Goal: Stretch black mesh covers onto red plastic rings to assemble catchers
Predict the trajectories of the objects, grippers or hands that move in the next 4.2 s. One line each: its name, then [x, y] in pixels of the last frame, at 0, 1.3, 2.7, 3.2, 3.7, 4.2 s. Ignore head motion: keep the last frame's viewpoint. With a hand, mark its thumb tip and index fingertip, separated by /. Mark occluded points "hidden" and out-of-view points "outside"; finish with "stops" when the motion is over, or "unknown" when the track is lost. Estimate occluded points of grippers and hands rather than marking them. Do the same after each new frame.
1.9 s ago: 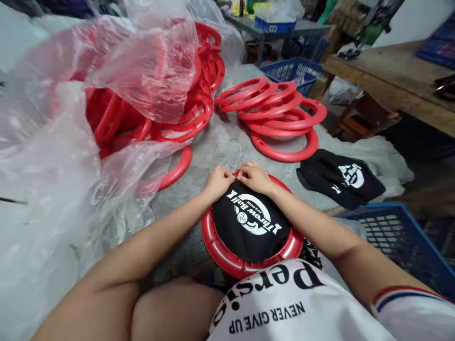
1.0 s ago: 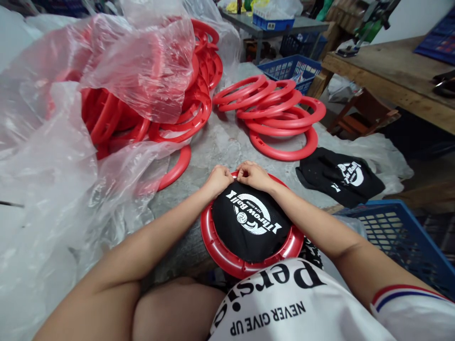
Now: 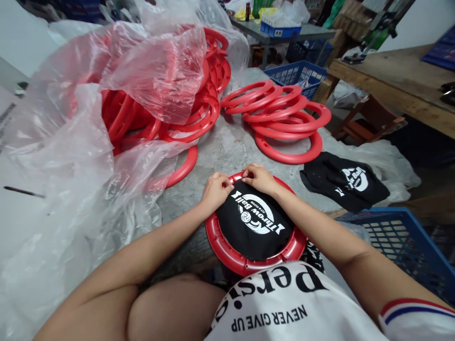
left hand: [231, 187]/[231, 188] [229, 182]/[230, 185] [222, 190]/[223, 189] [221, 187]/[222, 189] stops
right hand: [244, 180]/[244, 178] [237, 179]/[237, 182] [228, 185]/[227, 187] stops

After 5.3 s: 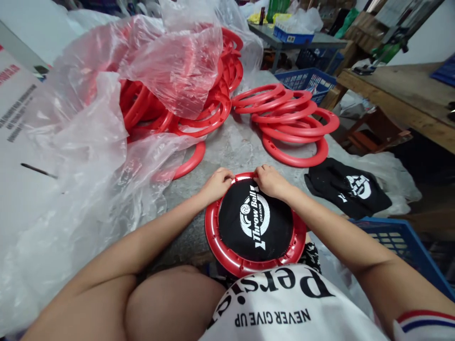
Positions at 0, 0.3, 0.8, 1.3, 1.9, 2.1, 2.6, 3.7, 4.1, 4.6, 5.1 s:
left hand: [229, 180]/[236, 181] [238, 182]/[241, 182] [239, 179]/[240, 182] [238, 179]/[239, 182] [238, 179]/[238, 182] [233, 177]/[236, 176] [239, 188]/[237, 191] [246, 185]/[245, 182] [243, 178]/[242, 181] stops
right hand: [254, 177]/[254, 176] [247, 179]/[245, 180] [246, 180]/[244, 181] [246, 179]/[246, 180] [246, 178]/[247, 180] [246, 177]/[245, 177] [264, 180]/[264, 178] [263, 187]/[263, 184] [263, 188]/[263, 184] [247, 175]/[247, 179] [248, 178]/[248, 180]

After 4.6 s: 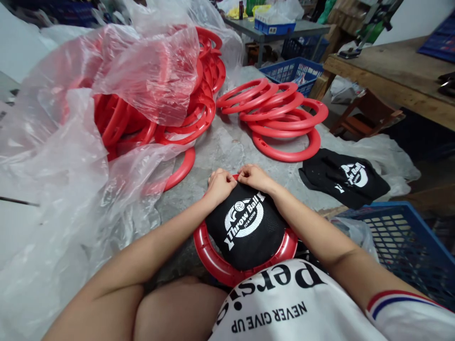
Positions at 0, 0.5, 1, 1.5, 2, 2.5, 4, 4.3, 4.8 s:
left hand: [233, 182]/[234, 184] [232, 181]/[234, 183] [232, 179]/[234, 182] [231, 179]/[233, 182] [218, 188]/[227, 187] [226, 185]/[227, 186] [222, 183]/[223, 185] [222, 179]/[224, 181] [228, 185]/[233, 185]
right hand: [240, 177]/[240, 181] [241, 179]/[241, 182] [242, 178]/[242, 182] [242, 177]/[240, 179] [236, 178]/[231, 177] [233, 182]/[234, 184] [233, 177]/[233, 181] [233, 184]/[230, 180] [253, 181]/[250, 176]

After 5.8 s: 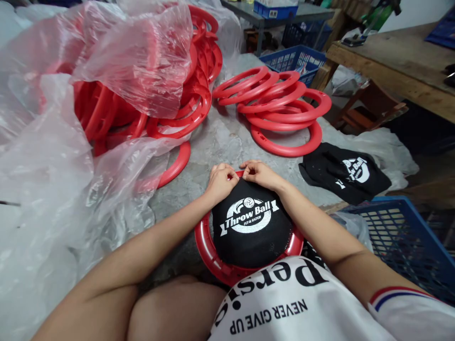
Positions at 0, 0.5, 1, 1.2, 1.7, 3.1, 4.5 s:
red plastic ring with black mesh cover: [249, 227] [249, 227] [249, 227] [250, 227] [249, 228] [249, 228] [239, 223]
left hand: [236, 177]/[236, 180] [235, 176]/[236, 180] [234, 175]/[236, 178] [221, 176]/[229, 175] [229, 183]/[230, 186] [225, 179]/[226, 182] [231, 187]/[225, 181]
right hand: [243, 177]/[244, 179] [244, 176]/[245, 178] [245, 174]/[243, 175] [249, 173]/[243, 173] [235, 183]/[235, 182] [235, 177]/[236, 179] [249, 179]/[247, 177]

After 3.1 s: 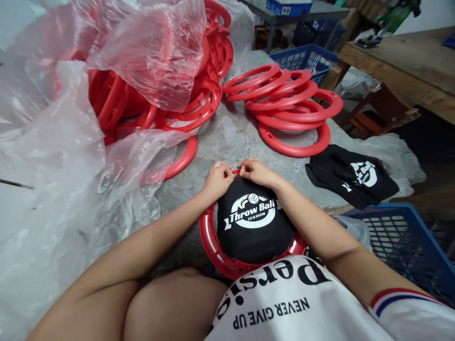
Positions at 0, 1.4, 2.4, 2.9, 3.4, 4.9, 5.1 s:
red plastic ring with black mesh cover: [252, 224] [242, 219] stops
left hand: [231, 175]/[232, 178] [237, 183]/[231, 177] [230, 183]/[231, 176] [228, 181]/[227, 175] [229, 182]/[228, 176] [240, 171]/[241, 173] [240, 171]/[241, 173]
right hand: [241, 173]/[242, 176] [254, 177]/[253, 175] [252, 179]/[252, 178] [252, 179]/[253, 178] [253, 181]/[253, 178] [248, 172]/[248, 173] [248, 171]/[248, 173]

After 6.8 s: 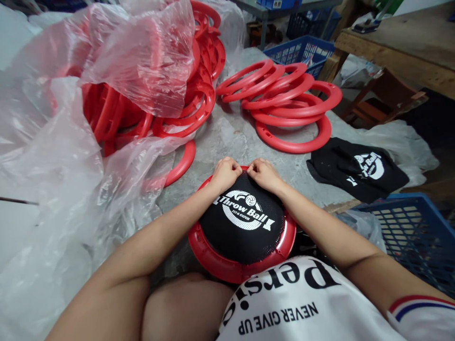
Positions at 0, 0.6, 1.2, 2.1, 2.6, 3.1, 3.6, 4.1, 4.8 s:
left hand: [238, 170]/[239, 173] [237, 172]/[239, 174] [240, 172]/[242, 174] [239, 170]/[240, 174] [224, 181]/[224, 181] [231, 184]/[230, 185] [240, 182]/[237, 176] [235, 175]/[235, 177] [234, 173]/[235, 176]
right hand: [250, 169]/[249, 173] [251, 172]/[249, 173] [248, 174]/[248, 174] [249, 170]/[249, 174] [253, 171]/[251, 171] [264, 179]/[262, 179] [263, 178]/[261, 179] [259, 175]/[257, 172] [245, 171]/[245, 176]

